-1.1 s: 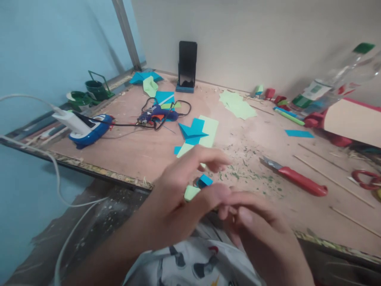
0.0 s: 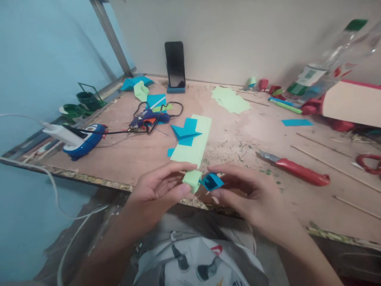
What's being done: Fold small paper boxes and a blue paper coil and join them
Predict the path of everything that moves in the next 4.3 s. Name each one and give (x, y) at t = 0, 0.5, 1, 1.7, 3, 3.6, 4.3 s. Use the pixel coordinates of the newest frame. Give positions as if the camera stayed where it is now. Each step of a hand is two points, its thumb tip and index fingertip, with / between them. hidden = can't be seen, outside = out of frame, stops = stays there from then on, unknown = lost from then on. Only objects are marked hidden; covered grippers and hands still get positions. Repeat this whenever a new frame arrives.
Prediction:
small light green paper box: (192, 180) (190, 181) (190, 181) (188, 181) (206, 176) stops
small blue paper box: (213, 182) (216, 185) (213, 187) (213, 187) (223, 177) (223, 171) (218, 169)
left hand: (193, 182)/(197, 171) (187, 172)/(193, 171) (185, 178)/(190, 172) (184, 173)/(190, 169) (203, 183)/(205, 173) (204, 180)/(211, 171) (206, 182)/(208, 172)
right hand: (214, 191)/(206, 174) (213, 196)/(210, 177) (215, 197)/(211, 178) (215, 198)/(211, 177) (215, 185)/(215, 173) (225, 176)/(216, 169) (218, 174)/(213, 154)

